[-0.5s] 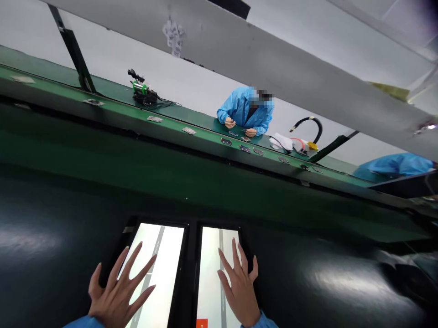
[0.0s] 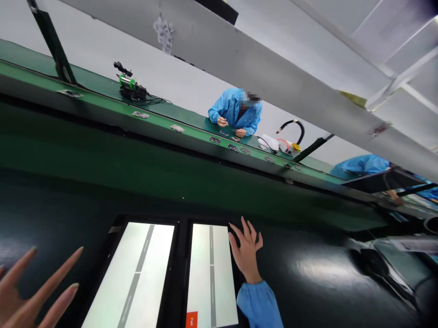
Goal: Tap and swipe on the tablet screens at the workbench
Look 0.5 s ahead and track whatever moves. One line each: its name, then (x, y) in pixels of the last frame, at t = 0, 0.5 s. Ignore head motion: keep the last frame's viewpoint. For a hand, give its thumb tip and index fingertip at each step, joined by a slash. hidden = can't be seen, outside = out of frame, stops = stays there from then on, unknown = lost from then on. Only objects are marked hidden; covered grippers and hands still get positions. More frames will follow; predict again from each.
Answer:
right hand: (229, 234)/(229, 225) (227, 224)/(226, 226)

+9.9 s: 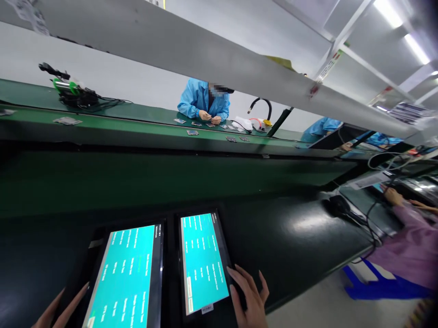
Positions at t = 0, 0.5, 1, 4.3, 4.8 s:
black-framed tablet: (203, 260) (203, 260) (203, 191) (208, 177) (208, 177)
black-framed tablet: hidden hidden hidden outside (1, 311)
right hand: (231, 284)/(229, 269) (239, 309)/(244, 285) (210, 221)/(226, 198) unknown

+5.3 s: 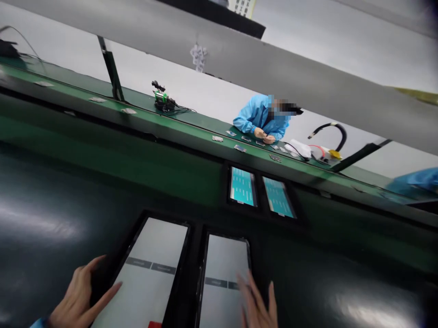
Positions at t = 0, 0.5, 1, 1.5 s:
left hand: (100, 292)/(114, 270) (125, 287)/(130, 259) unknown
right hand: (243, 303)/(239, 276) (217, 308)/(221, 283) (216, 306)/(218, 281) (248, 257)/(246, 246)

